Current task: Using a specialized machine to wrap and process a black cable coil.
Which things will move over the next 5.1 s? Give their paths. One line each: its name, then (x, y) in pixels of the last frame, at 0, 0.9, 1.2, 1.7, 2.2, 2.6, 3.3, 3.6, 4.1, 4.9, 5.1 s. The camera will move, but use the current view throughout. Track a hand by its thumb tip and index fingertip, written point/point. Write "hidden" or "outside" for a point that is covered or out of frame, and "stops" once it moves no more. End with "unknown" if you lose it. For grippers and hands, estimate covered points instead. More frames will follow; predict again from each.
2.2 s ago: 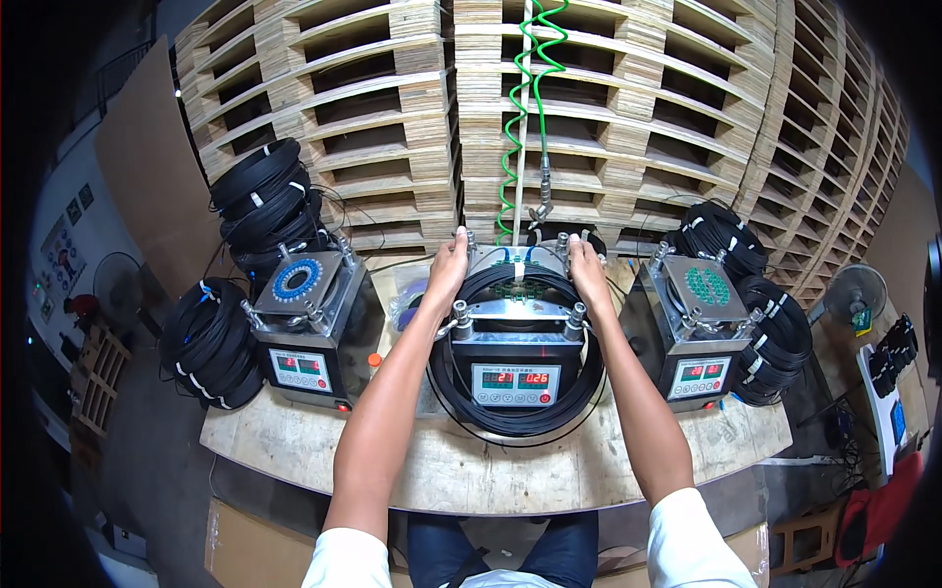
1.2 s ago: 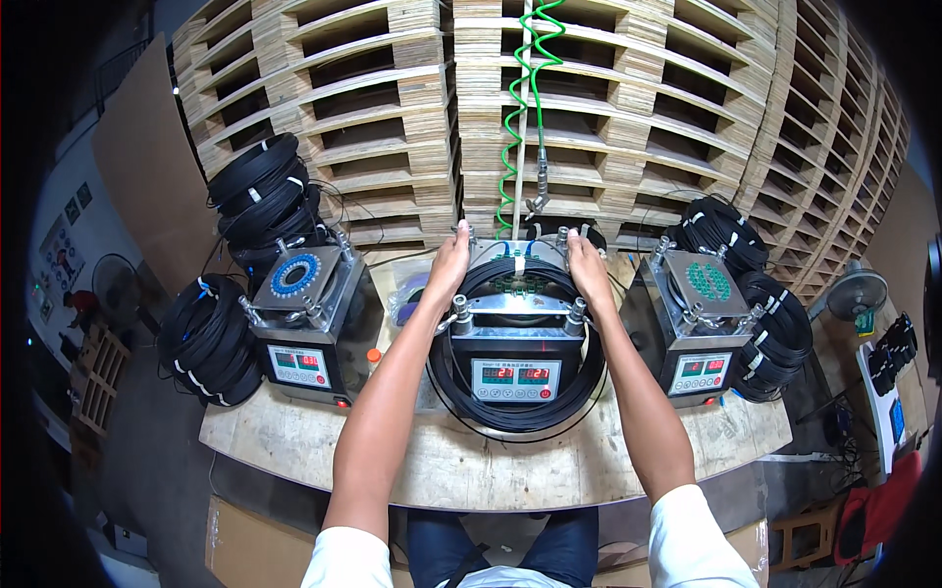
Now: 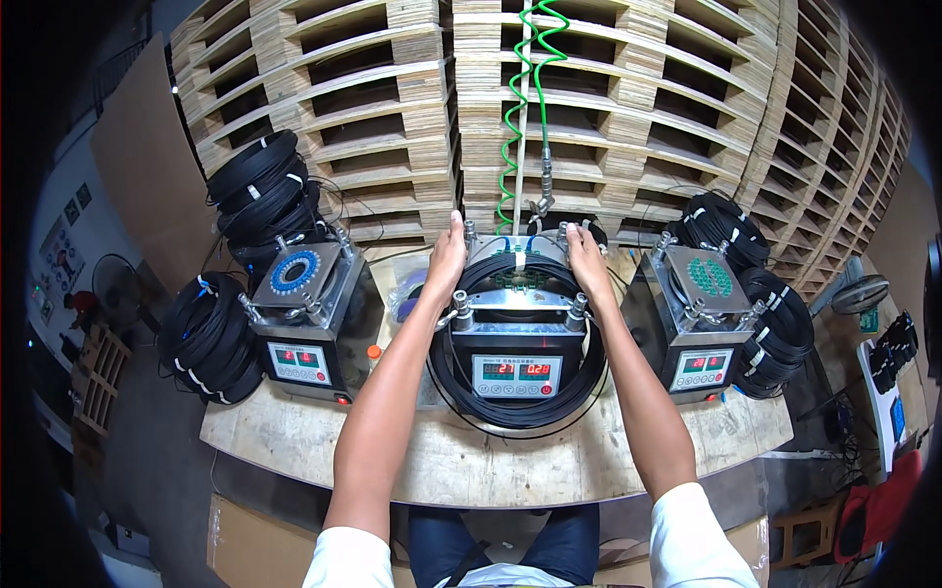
right hand: (569, 224)/(571, 226) (569, 226)/(573, 228) (566, 228)/(570, 228) (563, 227)/(569, 233) (563, 227)/(571, 230) (562, 230)/(566, 231) (576, 230)/(572, 236) (576, 210)/(576, 233) (564, 213)/(561, 226) (538, 224)/(539, 210) (547, 224)/(536, 211)

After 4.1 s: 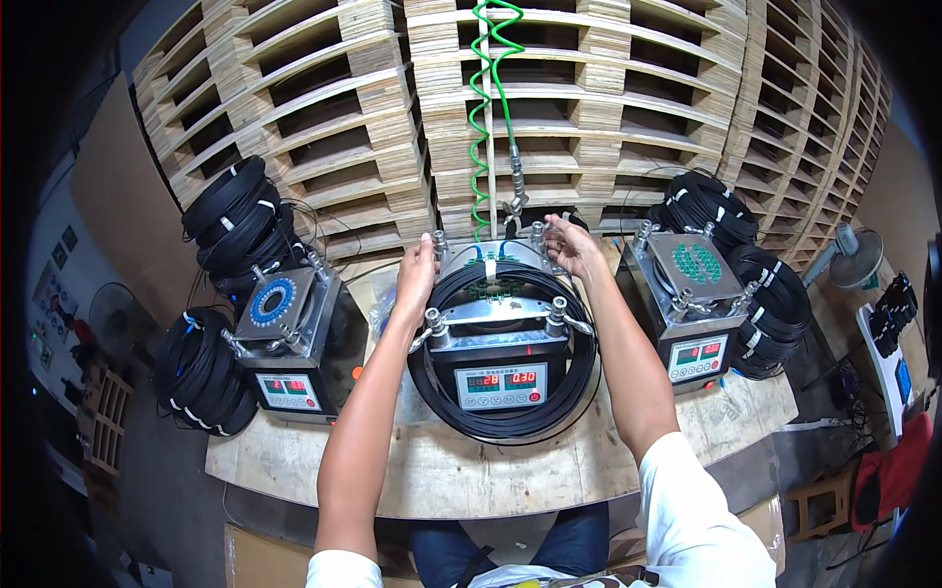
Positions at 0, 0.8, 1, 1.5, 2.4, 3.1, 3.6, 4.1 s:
left hand: (428, 234)/(435, 250) (432, 235)/(432, 246) (434, 236)/(441, 249) (443, 220)/(449, 230) (433, 284)/(425, 293) (428, 322)/(422, 328) (488, 327)/(465, 321) (459, 329)/(421, 293)
right hand: (549, 211)/(548, 225) (524, 224)/(524, 210) (532, 223)/(521, 210) (557, 246)/(552, 228) (567, 238)/(565, 220) (573, 237)/(569, 224) (587, 308)/(598, 313) (586, 328)/(601, 319)

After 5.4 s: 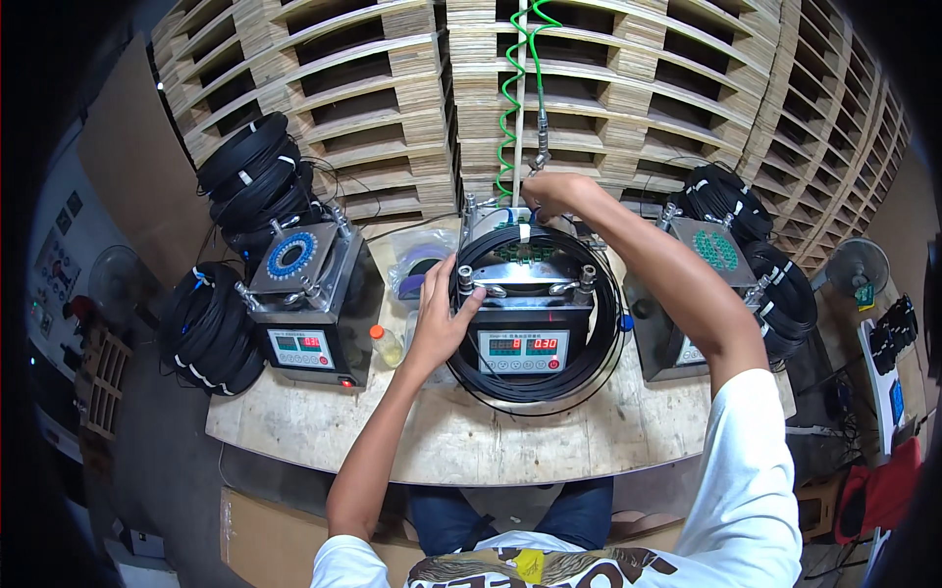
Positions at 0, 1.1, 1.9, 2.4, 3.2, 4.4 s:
black cable coil with blue connectors: (530, 313) (524, 315) (523, 321) (532, 324) (524, 317) (533, 287)
left hand: (482, 292)/(453, 254) (505, 221)/(505, 213) (453, 228)/(476, 234) (423, 226)/(444, 228) (466, 222)/(466, 224) (511, 207)/(502, 193)
right hand: (539, 215)/(535, 203) (551, 224)/(552, 211) (556, 221)/(565, 216) (639, 223)/(625, 213) (573, 226)/(569, 221) (581, 219)/(579, 192)

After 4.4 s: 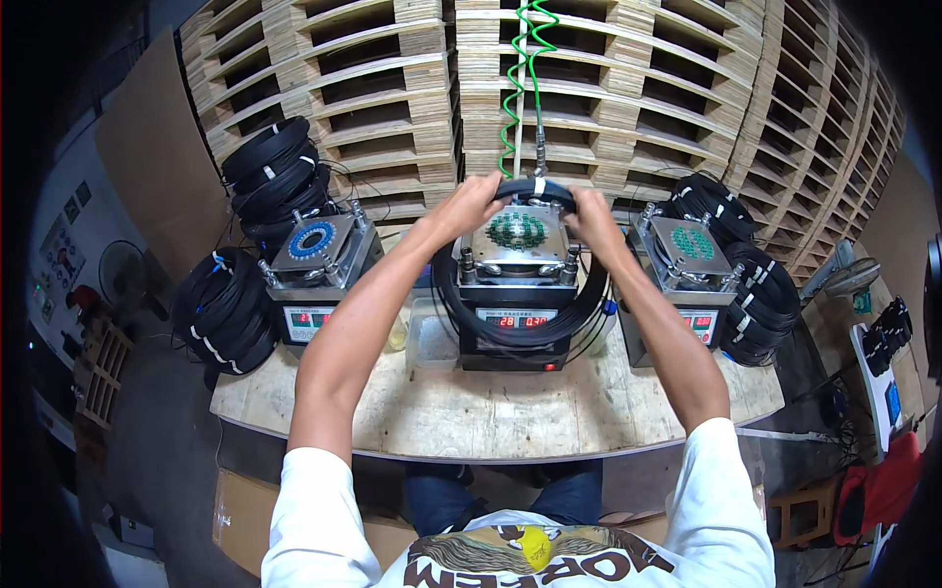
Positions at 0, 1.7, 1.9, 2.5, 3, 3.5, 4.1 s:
black cable coil with blue connectors: (521, 265) (497, 444) stops
square metal fixture plate with green sockets: (517, 231) (517, 231) (517, 231) (517, 231) (517, 227) (490, 166) (472, 182)
left hand: (504, 202)/(497, 190) (476, 394)/(461, 384) (468, 396)/(458, 385) (438, 269)/(439, 274) (481, 235)/(470, 217) (471, 205)/(468, 199) (465, 224)/(443, 240)
right hand: (565, 214)/(563, 192) (528, 386)/(524, 375) (529, 390)/(523, 374) (564, 268)/(558, 258) (547, 218)/(552, 228) (522, 130)/(525, 145) (505, 150)/(496, 156)

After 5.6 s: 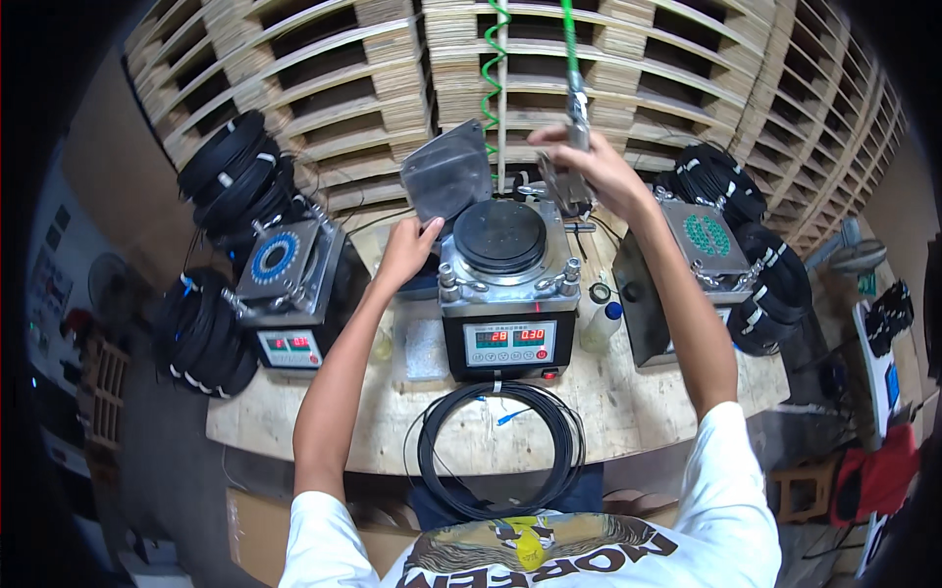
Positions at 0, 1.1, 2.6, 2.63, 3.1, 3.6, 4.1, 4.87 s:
metal spray gun on green coiled hose: (570, 173) (550, 240) (498, 201) (500, 203) (597, 195) (633, 252) (570, 248) (560, 239)
round black polishing pad: (499, 232) (499, 232) (499, 232) (499, 232) (499, 232) (510, 226) (445, 188) (447, 184)
left hand: (442, 222)/(422, 239) (436, 228)/(434, 237) (441, 228)/(437, 236) (441, 228)/(438, 235) (490, 241)/(472, 224) (507, 256)/(528, 243) (463, 229)/(481, 174) (465, 231)/(457, 178)
right hand: (551, 154)/(535, 143) (529, 236)/(525, 240) (487, 185)/(482, 187) (490, 189)/(485, 191) (583, 184)/(578, 187) (610, 243)/(605, 242) (549, 246)/(543, 246) (543, 226)/(540, 229)

